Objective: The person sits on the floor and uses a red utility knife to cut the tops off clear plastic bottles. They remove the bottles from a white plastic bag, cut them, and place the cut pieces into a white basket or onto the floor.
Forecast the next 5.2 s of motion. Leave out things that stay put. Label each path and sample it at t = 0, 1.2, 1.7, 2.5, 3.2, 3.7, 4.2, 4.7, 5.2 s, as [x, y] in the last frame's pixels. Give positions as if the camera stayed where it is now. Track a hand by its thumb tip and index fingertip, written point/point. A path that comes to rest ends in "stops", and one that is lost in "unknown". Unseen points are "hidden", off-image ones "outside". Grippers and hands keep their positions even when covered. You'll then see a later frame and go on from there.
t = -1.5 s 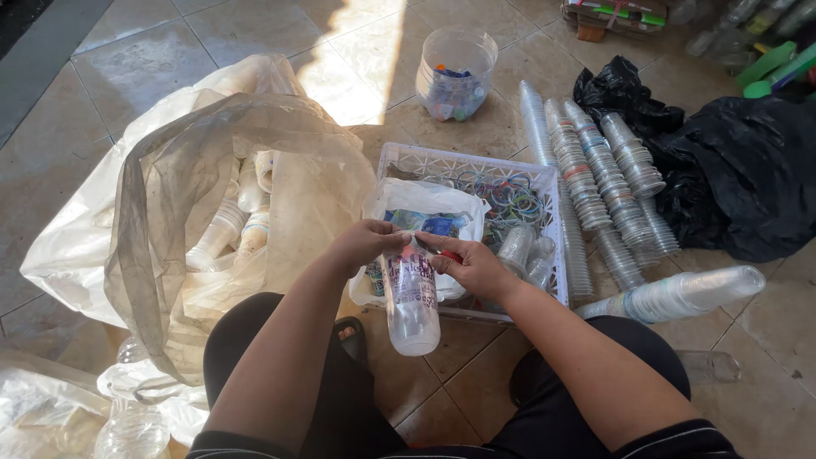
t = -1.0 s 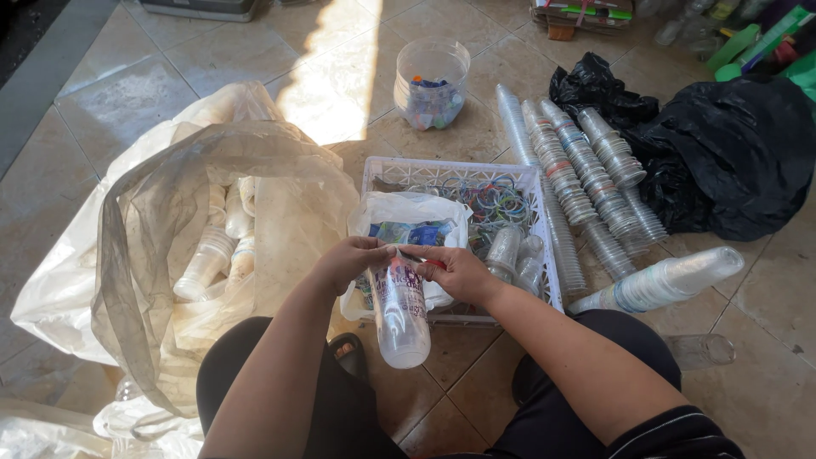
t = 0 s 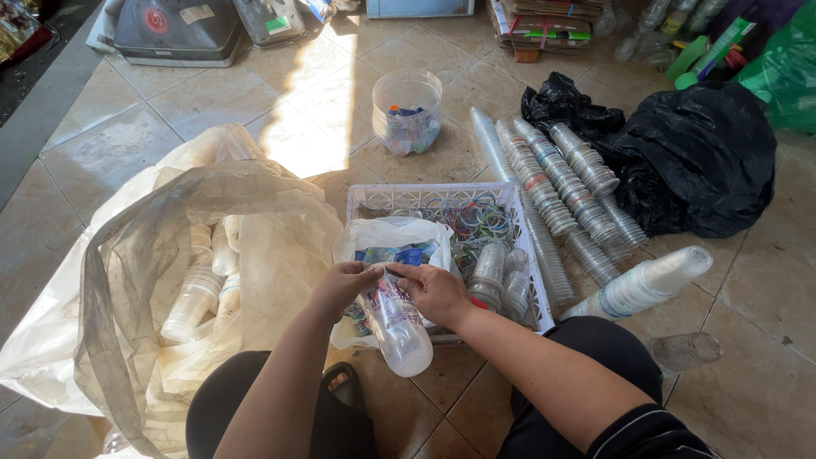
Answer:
clear plastic cup with purple print: [396, 324] [405, 312] [402, 302] [404, 302] [402, 304] [406, 307] [381, 312] [409, 306] [403, 307]
red utility knife: [418, 283] hidden [458, 281] [450, 287] [453, 291] hidden hidden hidden [457, 290]
left hand: [382, 268]/[379, 277] [393, 271]/[382, 268] [382, 262]/[377, 264] [373, 253]/[376, 259] [367, 256]/[370, 261] [373, 266]/[373, 258] [384, 262]/[370, 260] [389, 252]/[384, 255] [382, 249]/[382, 254]
right hand: [403, 283]/[388, 266] [410, 282]/[399, 266] [437, 257]/[426, 242] [426, 258]/[412, 238] [420, 265]/[406, 241] [420, 265]/[408, 245] [407, 280]/[395, 261] [433, 253]/[423, 236] [426, 262]/[414, 241]

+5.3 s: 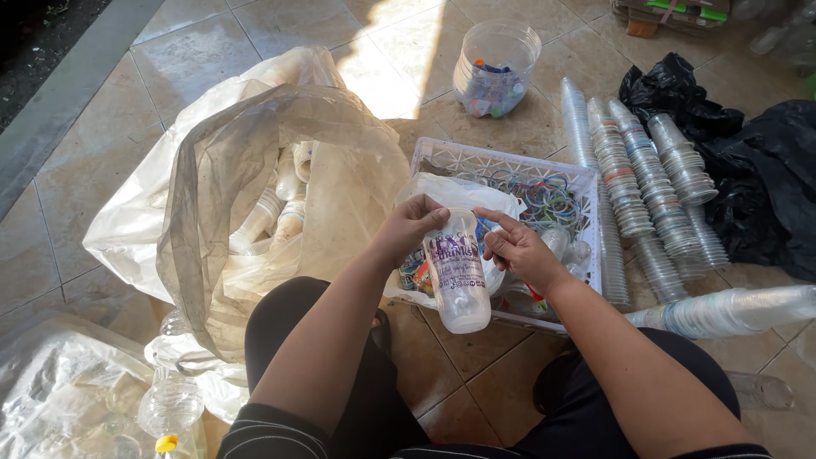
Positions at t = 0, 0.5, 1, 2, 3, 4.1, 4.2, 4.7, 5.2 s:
clear plastic cup with purple print: [456, 273] [465, 275] [466, 274] [470, 217] [486, 246] [421, 209] [422, 207] [424, 218] [455, 217]
red utility knife: [515, 269] [518, 255] [521, 243] [515, 235] [535, 235] [503, 277] [501, 278] [491, 259] [492, 254]
left hand: [449, 210]/[447, 215] [454, 210]/[451, 217] [454, 219]/[450, 221] [470, 253]/[470, 248] [494, 280]/[489, 208] [459, 249]/[481, 203] [465, 239]/[484, 203] [460, 241]/[472, 197] [476, 241]/[449, 190]
right hand: [489, 233]/[480, 209] [489, 231]/[480, 210] [510, 212]/[505, 199] [491, 230]/[501, 236] [507, 231]/[510, 226] [488, 257]/[483, 242] [485, 256]/[478, 243] [484, 258]/[483, 238] [487, 252]/[486, 226]

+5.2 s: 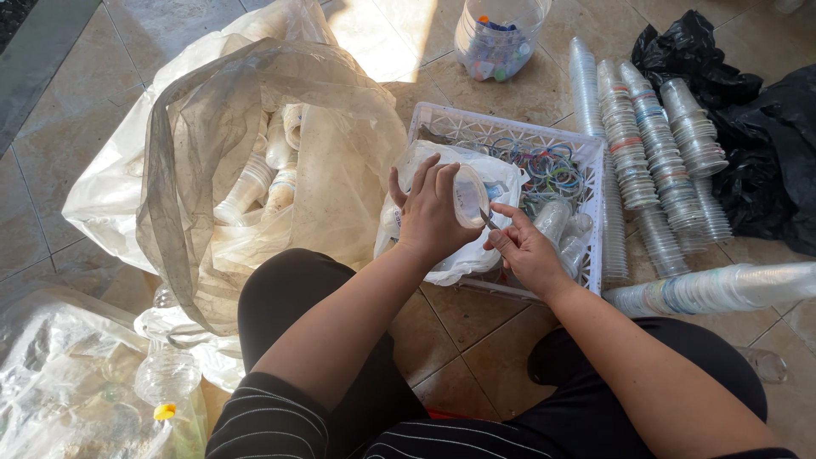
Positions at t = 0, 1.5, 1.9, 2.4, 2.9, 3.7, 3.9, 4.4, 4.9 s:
clear plastic cup with purple print: [462, 195] [451, 201] [446, 199] [442, 225] [454, 235] [476, 195] [474, 196] [464, 197] [464, 192]
red utility knife: [498, 235] [500, 232] [501, 227] [525, 253] [527, 235] [526, 251] [526, 249] [513, 216] [524, 252]
left hand: [484, 220]/[456, 166] [476, 232]/[448, 166] [471, 229]/[439, 170] [465, 236]/[446, 177] [465, 266]/[462, 191] [497, 242]/[458, 161] [500, 241]/[456, 156] [471, 230]/[453, 160] [455, 227]/[473, 171]
right hand: [494, 232]/[494, 205] [489, 226]/[484, 202] [490, 223]/[480, 205] [499, 207]/[494, 193] [489, 214]/[489, 212] [502, 211]/[511, 208] [500, 207]/[510, 207] [501, 197]/[504, 191] [505, 199]/[494, 177]

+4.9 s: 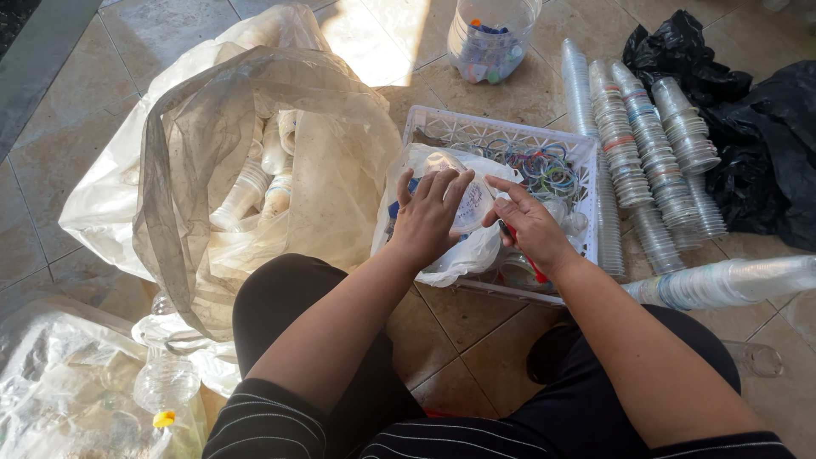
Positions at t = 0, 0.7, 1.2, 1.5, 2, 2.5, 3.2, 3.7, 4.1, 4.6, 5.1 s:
clear plastic cup with purple print: [460, 193] [458, 197] [439, 183] [450, 192] [452, 196] [463, 230] [460, 226] [466, 214] [470, 206] [466, 229] [452, 211]
red utility knife: [520, 251] [515, 248] [516, 259] [509, 254] [505, 244] [522, 203] [510, 226] [531, 237] [538, 242] [506, 222] [503, 225]
left hand: [452, 228]/[468, 172] [456, 231]/[464, 172] [461, 216]/[419, 153] [476, 218]/[427, 166] [481, 216]/[426, 172] [475, 237]/[441, 188] [468, 239]/[445, 181] [450, 245]/[464, 174] [451, 242]/[475, 188] [461, 210]/[453, 202] [450, 196]/[448, 199]
right hand: [501, 199]/[489, 177] [502, 198]/[494, 181] [494, 209]/[485, 189] [493, 208]/[484, 184] [494, 207]/[487, 186] [518, 191]/[511, 171] [499, 200]/[490, 186] [512, 196]/[494, 181] [507, 205]/[489, 188] [497, 218]/[481, 201] [492, 221]/[474, 202]

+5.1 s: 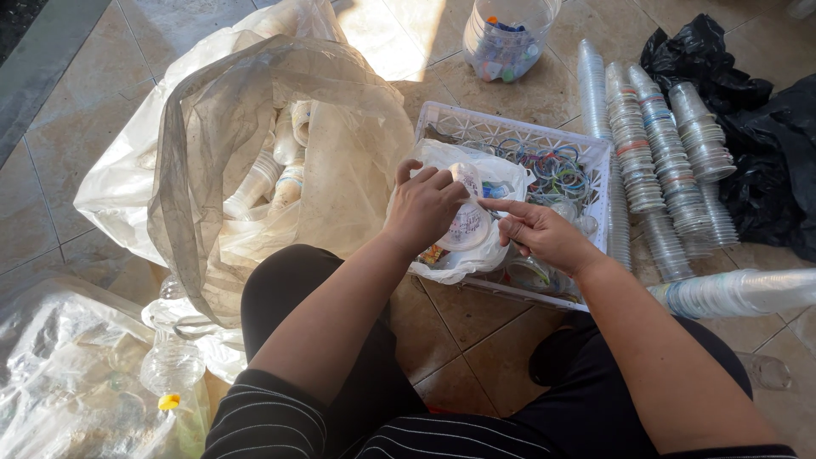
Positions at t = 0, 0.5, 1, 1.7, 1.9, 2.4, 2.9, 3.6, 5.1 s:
clear plastic cup with purple print: [464, 209] [459, 207] [462, 196] [467, 220] [464, 211] [456, 196] [464, 201] [465, 220] [451, 156]
red utility knife: [515, 226] [501, 222] [523, 250] [502, 225] [503, 217] [527, 248] [527, 251] [502, 220] [555, 230]
left hand: [463, 194]/[460, 197] [460, 192]/[459, 197] [452, 185]/[451, 188] [458, 200]/[458, 199] [463, 196]/[461, 197] [441, 182]/[433, 182] [453, 187]/[449, 188] [459, 199]/[456, 199] [408, 156]/[403, 163]
right hand: [504, 221]/[487, 201] [489, 213]/[477, 194] [505, 208]/[487, 192] [492, 218]/[480, 200] [489, 213]/[479, 195] [510, 203]/[500, 182] [502, 209]/[488, 188] [491, 214]/[481, 196] [518, 203]/[527, 197]

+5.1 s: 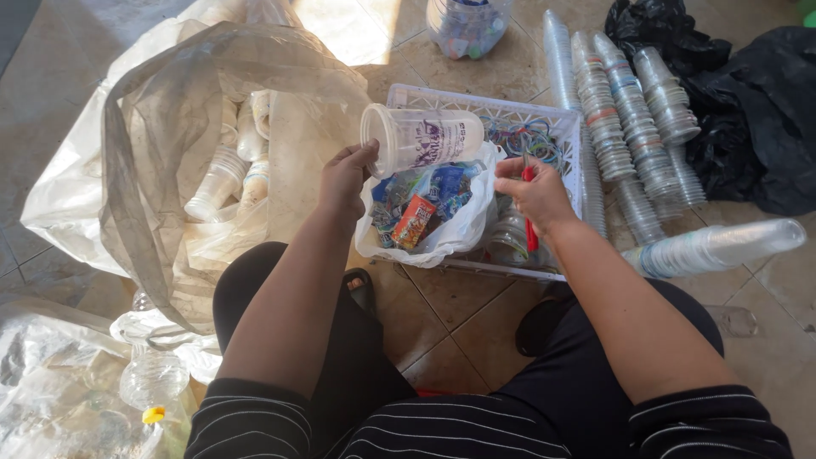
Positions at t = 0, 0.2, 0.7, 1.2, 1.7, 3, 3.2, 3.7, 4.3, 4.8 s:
clear plastic cup with purple print: [422, 138] [443, 150] [487, 175] [506, 169] outside [686, 313] [687, 312] [721, 309] stops
red utility knife: [530, 207] [552, 197] [565, 222] [582, 219] outside [731, 321] [732, 318] [803, 323] [553, 191] [518, 251]
left hand: [376, 140]/[373, 148] [394, 151]/[391, 160] [435, 175]/[434, 177] [446, 162]/[451, 180] [457, 169]/[472, 181] [471, 189]/[481, 198] [474, 189]/[483, 198] [478, 187]/[488, 195] [474, 174]/[477, 178] [478, 168]/[480, 174]
right hand: [492, 182]/[501, 174] [521, 161]/[533, 155] [554, 172]/[550, 169] [576, 172]/[579, 171] outside [696, 311]/[732, 313] [697, 308]/[731, 312] [776, 292]/[813, 293] [539, 201]/[543, 204] [504, 260]/[519, 245]

